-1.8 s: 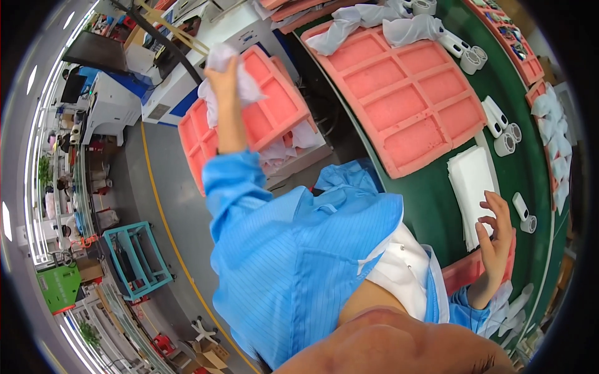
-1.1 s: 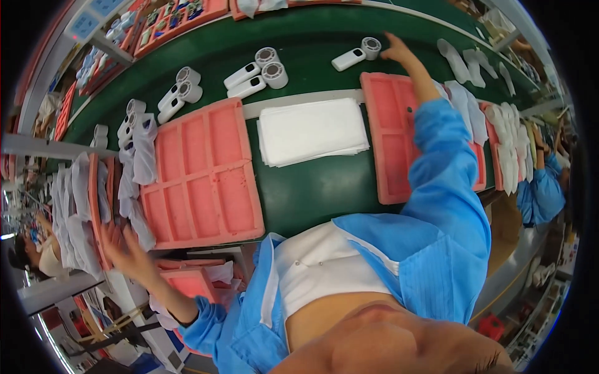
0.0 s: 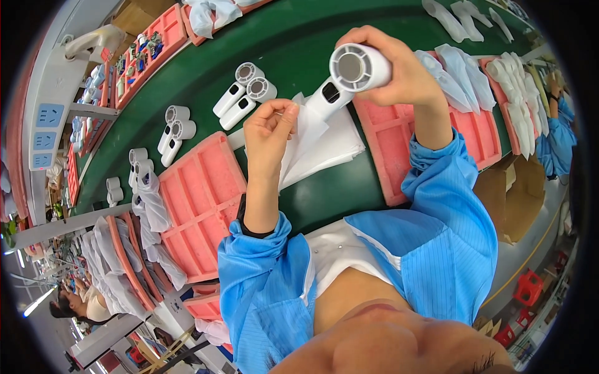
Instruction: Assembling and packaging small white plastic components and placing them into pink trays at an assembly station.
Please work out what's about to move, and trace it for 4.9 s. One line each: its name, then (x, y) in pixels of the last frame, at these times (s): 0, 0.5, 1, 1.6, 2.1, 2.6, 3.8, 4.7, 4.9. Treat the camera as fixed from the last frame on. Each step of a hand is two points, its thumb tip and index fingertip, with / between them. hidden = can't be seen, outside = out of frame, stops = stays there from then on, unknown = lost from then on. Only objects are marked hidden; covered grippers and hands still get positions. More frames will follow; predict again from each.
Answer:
white handheld fan: (343, 82) (317, 108) (288, 118) (285, 96) (312, 73) (284, 81) (382, 19) stops
white handheld fan: (247, 103) (247, 103) (247, 103) (247, 103) (247, 103) hidden (292, 80) (294, 88) (306, 88)
thin white sleeve bag: (304, 134) (292, 140) (249, 86) (274, 77) (312, 72) (284, 81) (382, 19) stops
thin white sleeve bag: hidden hidden hidden hidden hidden hidden (322, 127) (283, 82) (302, 85)
left hand: (296, 107)/(296, 108) (278, 105)/(279, 104) (241, 107)/(239, 105) (308, 116)/(304, 110) (321, 113)/(306, 94) (285, 113)/(240, 97) (339, 122)/(334, 121) (307, 107)/(302, 109) (308, 109)/(304, 109)
right hand: (367, 86)/(349, 49) (340, 113)/(317, 77) (306, 129)/(297, 95) (302, 109)/(284, 74) (302, 99)/(300, 54) (312, 109)/(301, 78) (309, 78)/(304, 57) (307, 107)/(286, 66) (308, 104)/(296, 58)

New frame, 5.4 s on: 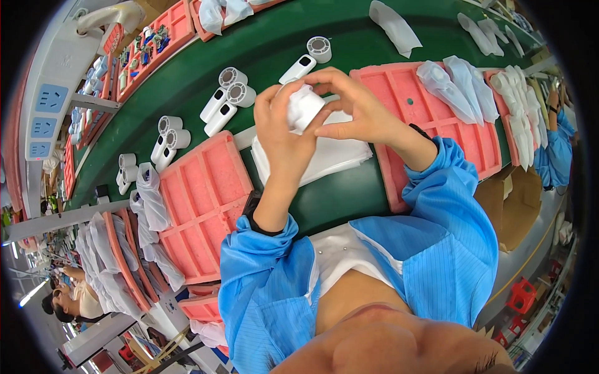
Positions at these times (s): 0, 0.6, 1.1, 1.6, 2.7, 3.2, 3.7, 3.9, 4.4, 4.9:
white handheld fan: (304, 108) (257, 84) (271, 72) (313, 25) (394, 22) stops
white handheld fan: (306, 62) (306, 62) (306, 62) (306, 62) (374, 83) (307, 111) (287, 112) (319, 86) (311, 96) (388, 30)
thin white sleeve bag: (304, 108) (266, 85) (280, 73) (314, 24) (394, 22) stops
thin white sleeve bag: hidden hidden hidden hidden (329, 123) (290, 113) (299, 103) (321, 85) (311, 96) (388, 30)
left hand: (320, 114)/(299, 84) (251, 105)/(237, 102) (281, 92)/(264, 89) (268, 86)/(258, 79) (319, 105)/(319, 105) (332, 117)/(334, 108) (332, 117)/(318, 90) (321, 118)/(299, 95) (284, 89)/(272, 92) (355, 127)/(346, 123)
right hand: (321, 124)/(309, 77) (289, 100)/(296, 85) (301, 93)/(308, 80) (330, 60)/(336, 44) (377, 87)/(374, 54) (331, 119)/(313, 77) (341, 124)/(327, 70) (339, 117)/(325, 78) (343, 105)/(337, 83) (323, 71)/(314, 48)

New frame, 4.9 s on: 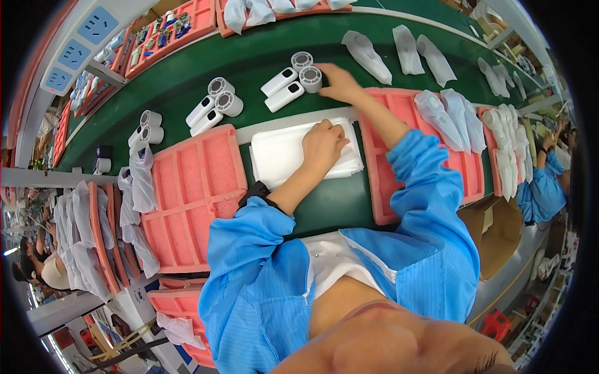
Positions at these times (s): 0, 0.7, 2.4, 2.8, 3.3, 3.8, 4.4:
white handheld fan: (296, 89) (370, 90) (326, 112) (334, 87) (360, 37) (381, 44) (381, 44)
white handheld fan: (287, 74) (287, 74) (287, 74) (287, 74) (287, 74) (308, 69) (284, 45)
thin white sleeve bag: hidden (323, 129) (320, 118) (328, 90) (359, 35) (381, 44) (381, 44)
left hand: (348, 142)/(340, 137) (320, 115)/(319, 116) (334, 149)/(320, 116) (309, 113)/(295, 106) (352, 146)/(342, 135) (351, 142)/(346, 141) (313, 108)/(314, 106)
right hand: (325, 86)/(321, 64) (393, 101)/(390, 65) (327, 135)/(312, 103) (327, 124)/(325, 99) (373, 63)/(377, 53) (356, 59)/(350, 44) (389, 90)/(389, 57)

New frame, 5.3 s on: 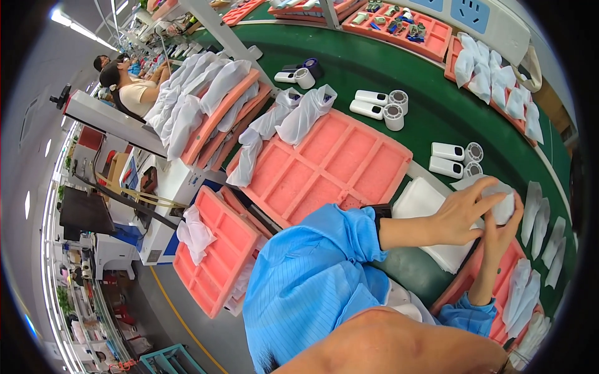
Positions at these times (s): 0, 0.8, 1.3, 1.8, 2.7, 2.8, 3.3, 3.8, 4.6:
white handheld fan: (496, 201) (502, 192) (494, 185) (520, 182) (536, 220) stops
white handheld fan: (457, 170) (457, 170) (457, 170) (457, 170) (526, 228) (518, 223) (489, 209) (501, 206) (508, 197)
thin white sleeve bag: (489, 194) (503, 193) (496, 186) (520, 182) (536, 220) stops
thin white sleeve bag: hidden hidden hidden hidden (474, 222) (481, 217) (501, 199) (500, 206) (506, 195)
left hand: (481, 223)/(493, 206) (479, 209)/(473, 178) (471, 184)/(465, 175) (461, 243)/(464, 232) (472, 208)/(470, 208) (473, 197)/(471, 198) (479, 211)/(489, 197) (478, 213)/(492, 186) (472, 186)/(468, 172)
right hand: (490, 212)/(513, 191) (480, 209)/(495, 200) (466, 210)/(478, 200) (503, 203)/(515, 193) (517, 244)/(532, 219) (504, 238)/(521, 212) (466, 206)/(489, 181) (475, 225)/(493, 193) (495, 209)/(496, 200)

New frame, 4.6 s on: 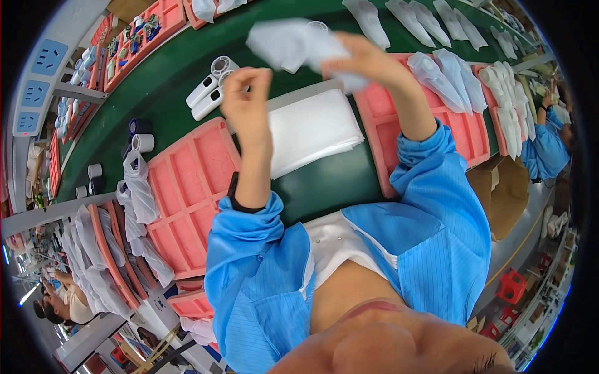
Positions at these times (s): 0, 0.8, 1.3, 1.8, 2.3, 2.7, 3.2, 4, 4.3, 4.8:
white handheld fan: (304, 49) (377, 25) stops
white handheld fan: (302, 51) (314, 46) (340, 56) (267, 90) (225, 96) (268, 67) (265, 83) (331, 17) (352, 20) (352, 20)
white handheld fan: (213, 97) (213, 97) (213, 97) (213, 97) (213, 97) (213, 97) (213, 97) (213, 97) (213, 97) (232, 104)
thin white sleeve bag: (304, 49) (377, 25) stops
thin white sleeve bag: hidden (340, 110) (324, 60) (243, 87) (243, 89) (274, 65) (269, 82) (331, 17) (352, 20) (352, 20)
left hand: (279, 78)/(265, 74) (325, 104)/(322, 105) (285, 79)/(288, 81) (337, 103)/(333, 101) (325, 91)/(308, 61) (305, 79)/(286, 71) (286, 72)/(273, 73) (363, 120)/(351, 113) (363, 115)/(351, 109) (357, 119)/(351, 114)
right hand: (327, 63)/(322, 55) (316, 47)/(316, 25) (339, 86)/(332, 46) (324, 78)/(312, 47) (332, 87)/(326, 46) (341, 74)/(333, 60) (350, 86)/(341, 78) (337, 33)/(326, 12) (322, 52)/(301, 30) (313, 68)/(305, 48)

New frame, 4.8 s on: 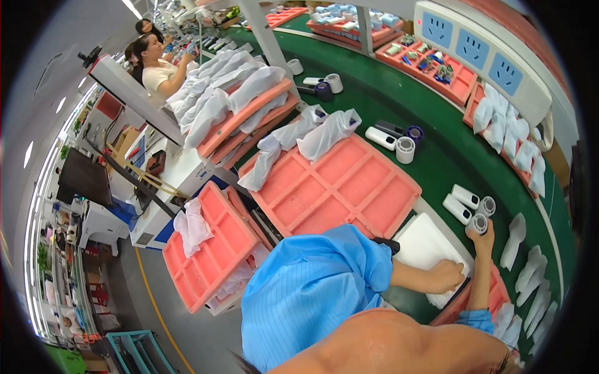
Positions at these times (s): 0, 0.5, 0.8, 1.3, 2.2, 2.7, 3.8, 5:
white handheld fan: (466, 215) (543, 266) (541, 266) (551, 258) (518, 253) (508, 248) (522, 235) (531, 253)
white handheld fan: (474, 200) (474, 200) (474, 200) (474, 200) (474, 200) (474, 200) (474, 200) (478, 238)
thin white sleeve bag: hidden (447, 279) (469, 254) (474, 246) (500, 237) (487, 243) (521, 234) (531, 253)
left hand: (449, 290)/(451, 283) (451, 279)/(450, 276) (467, 248)/(465, 246) (473, 232)/(471, 230) (471, 263)/(478, 260) (469, 250)/(489, 230) (455, 279)/(458, 269) (472, 248)/(479, 238)
right hand: (470, 233)/(481, 217) (513, 284)/(524, 271) (493, 278)/(511, 258) (506, 285)/(532, 270) (475, 249)/(503, 232) (464, 263)/(493, 233) (509, 249)/(522, 245) (465, 245)/(493, 224)

